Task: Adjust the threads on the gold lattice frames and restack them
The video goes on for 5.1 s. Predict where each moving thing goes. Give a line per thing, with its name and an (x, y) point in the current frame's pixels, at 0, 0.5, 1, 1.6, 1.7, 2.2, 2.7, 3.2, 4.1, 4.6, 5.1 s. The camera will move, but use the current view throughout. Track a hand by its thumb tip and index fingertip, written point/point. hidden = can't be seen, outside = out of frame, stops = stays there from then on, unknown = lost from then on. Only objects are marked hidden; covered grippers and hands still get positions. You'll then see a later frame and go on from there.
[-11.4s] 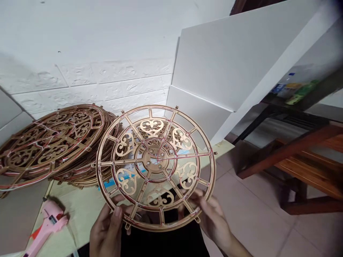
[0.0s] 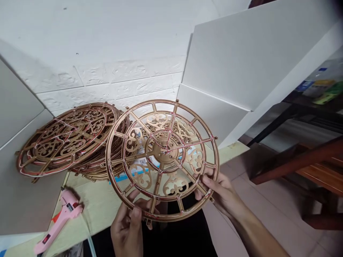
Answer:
gold lattice frame with red threads: (163, 153) (167, 154) (170, 155) (172, 163) (173, 163) (170, 172) (171, 170) (174, 171) (171, 174) (173, 174) (157, 185)
left hand: (138, 205)/(136, 191) (155, 212)/(151, 198) (158, 215)/(156, 209) (131, 207)/(135, 192) (133, 204)/(142, 194) (142, 210)/(150, 206) (135, 193)/(131, 202) (110, 190)/(109, 191) (120, 178)/(121, 193) (100, 196)/(94, 186) (108, 198)/(106, 188)
right hand: (200, 178)/(192, 179) (201, 172)/(196, 175) (205, 175)/(198, 178) (215, 172)/(203, 181) (216, 171)/(204, 181) (212, 172)/(201, 181) (213, 173)/(203, 182) (215, 175)/(208, 184) (211, 178)/(203, 186) (212, 178)/(207, 189) (222, 174)/(204, 166)

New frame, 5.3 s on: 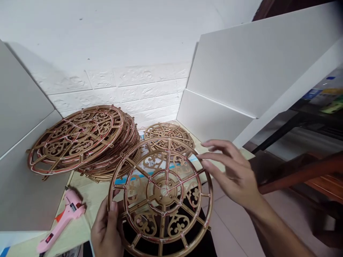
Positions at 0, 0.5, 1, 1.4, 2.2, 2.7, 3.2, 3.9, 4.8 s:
gold lattice frame with red threads: (163, 192) (165, 199) (166, 200) (168, 201) (171, 208) (170, 204) (168, 203) (158, 197) (157, 186)
left hand: (116, 200)/(113, 190) (116, 203)/(115, 193) (118, 200)/(118, 192) (120, 200)/(120, 192) (118, 203)/(117, 192) (122, 202)/(117, 190) (118, 208)/(113, 196) (111, 210)/(111, 200) (109, 197)/(101, 186)
right hand: (204, 161)/(197, 156) (171, 156)/(166, 159) (175, 153)/(177, 159) (189, 142)/(187, 143) (181, 148)/(175, 157) (188, 147)/(186, 148) (161, 175)/(158, 173) (159, 170)/(153, 177) (155, 159)/(152, 162)

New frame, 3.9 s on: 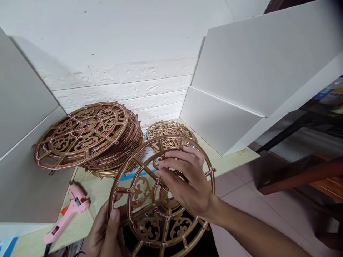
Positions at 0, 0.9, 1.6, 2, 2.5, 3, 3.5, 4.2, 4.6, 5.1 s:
gold lattice frame with red threads: (163, 194) (159, 185) (163, 160) (177, 173) (167, 183) (173, 177) (172, 173) (170, 145) (164, 128) (145, 104)
left hand: (116, 206)/(115, 195) (114, 193)/(106, 182) (133, 144)/(123, 147) (145, 156)/(129, 153) (117, 166)/(112, 161) (115, 150)/(108, 154) (120, 151)/(114, 152) (127, 143)/(122, 142) (138, 142)/(127, 134) (148, 176)/(151, 193)
right hand: (164, 167)/(158, 174) (160, 156)/(158, 158) (230, 116)/(232, 112) (190, 137)/(182, 137) (171, 140)/(167, 150) (177, 119)/(174, 127) (213, 114)/(217, 107) (230, 131)/(212, 135) (207, 136)/(199, 133) (183, 109)/(180, 106)

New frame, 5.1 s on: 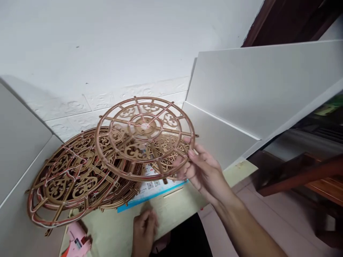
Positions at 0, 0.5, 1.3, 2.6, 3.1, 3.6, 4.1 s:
gold lattice frame with red threads: (145, 133) (87, 156) (85, 160) stops
gold lattice frame with red threads: (171, 153) (171, 153) (171, 153) (171, 153) (175, 157) (179, 152) (203, 137)
left hand: (153, 208)/(158, 227) (155, 210)/(158, 230) (159, 218)/(160, 239) (148, 207)/(150, 210) (151, 208)/(153, 211) (155, 211)/(158, 214) (159, 212)/(162, 216)
right hand: (186, 150)/(182, 138) (124, 162)/(123, 153) (158, 159)/(156, 165) (176, 177)/(174, 170) (181, 172)/(186, 175) (189, 168)/(185, 168) (220, 156)/(214, 165)

